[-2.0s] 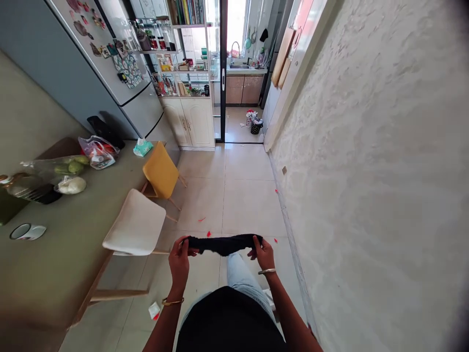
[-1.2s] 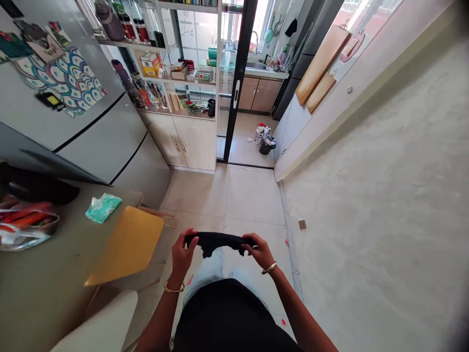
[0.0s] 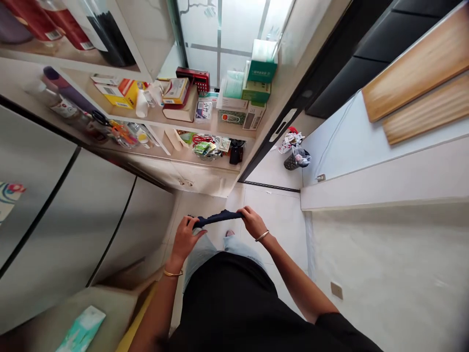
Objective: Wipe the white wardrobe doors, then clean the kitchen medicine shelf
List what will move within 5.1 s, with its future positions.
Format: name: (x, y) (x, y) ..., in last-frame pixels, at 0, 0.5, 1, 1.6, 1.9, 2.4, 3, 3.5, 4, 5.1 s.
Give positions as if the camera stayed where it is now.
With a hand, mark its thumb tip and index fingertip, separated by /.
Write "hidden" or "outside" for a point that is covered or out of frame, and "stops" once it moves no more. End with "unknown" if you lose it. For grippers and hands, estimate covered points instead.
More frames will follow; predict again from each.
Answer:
dark navy cleaning cloth: (218, 217) (205, 186) (231, 139) (229, 133) (225, 132) (249, 127) (247, 131) (236, 132) (247, 128) (243, 136)
left hand: (204, 227)/(200, 222) (179, 188)/(184, 186) (212, 147)/(220, 140) (217, 137)/(225, 128) (218, 136)/(224, 126) (239, 140)/(243, 129) (238, 139)/(243, 131) (224, 134)/(232, 127) (239, 138)/(244, 127) (232, 137)/(243, 132)
right hand: (242, 215)/(235, 212) (230, 186)/(228, 180) (235, 151)/(242, 134) (221, 143)/(225, 131) (222, 143)/(223, 132) (241, 140)/(242, 136) (242, 140)/(243, 136) (226, 142)/(227, 140) (240, 139)/(241, 130) (242, 143)/(243, 138)

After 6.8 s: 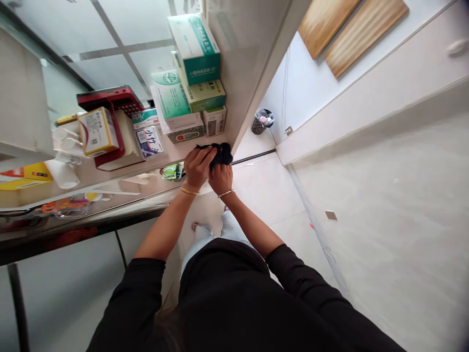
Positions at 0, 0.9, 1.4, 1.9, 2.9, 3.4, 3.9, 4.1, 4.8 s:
dark navy cleaning cloth: (219, 154) (166, 171) (218, 153) (178, 161) (199, 162) (201, 166) (199, 186) (200, 186) (215, 191)
white and purple medicine box: (149, 141) (149, 141) (149, 141) (149, 141) (158, 149) (155, 164) (182, 164) (189, 162) (204, 168)
small teal and white medicine box: (146, 118) (146, 118) (146, 118) (146, 118) (146, 118) (146, 118) (146, 118) (146, 118) (139, 110)
left hand: (211, 154)/(216, 149) (145, 176)/(153, 170) (211, 155)/(217, 146) (155, 174)/(157, 163) (169, 169)/(170, 150) (159, 184)/(159, 166) (178, 197)/(178, 169) (184, 194)/(192, 171) (149, 126)/(154, 116)
right hand: (212, 167)/(214, 157) (165, 185)/(160, 171) (210, 165)/(213, 162) (182, 169)/(182, 154) (208, 168)/(198, 153) (206, 168)/(199, 154) (194, 167)/(186, 160) (196, 166)/(189, 160) (213, 171)/(209, 169)

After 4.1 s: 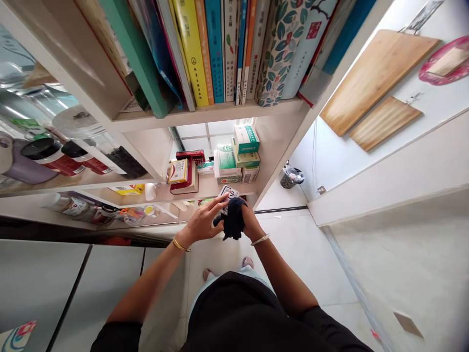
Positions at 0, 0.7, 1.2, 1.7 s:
dark navy cleaning cloth: (233, 217) (243, 224) (239, 224) (233, 226)
white and purple medicine box: (228, 198) (237, 205) (234, 204) (227, 209)
small teal and white medicine box: (206, 167) (206, 163) (207, 159) (206, 205)
left hand: (220, 220)/(231, 203) (207, 170)/(211, 165) (212, 168)/(205, 155) (210, 203)/(206, 190)
right hand: (234, 201)/(229, 196) (244, 208)/(241, 206) (242, 208)/(238, 205) (236, 208)/(227, 203)

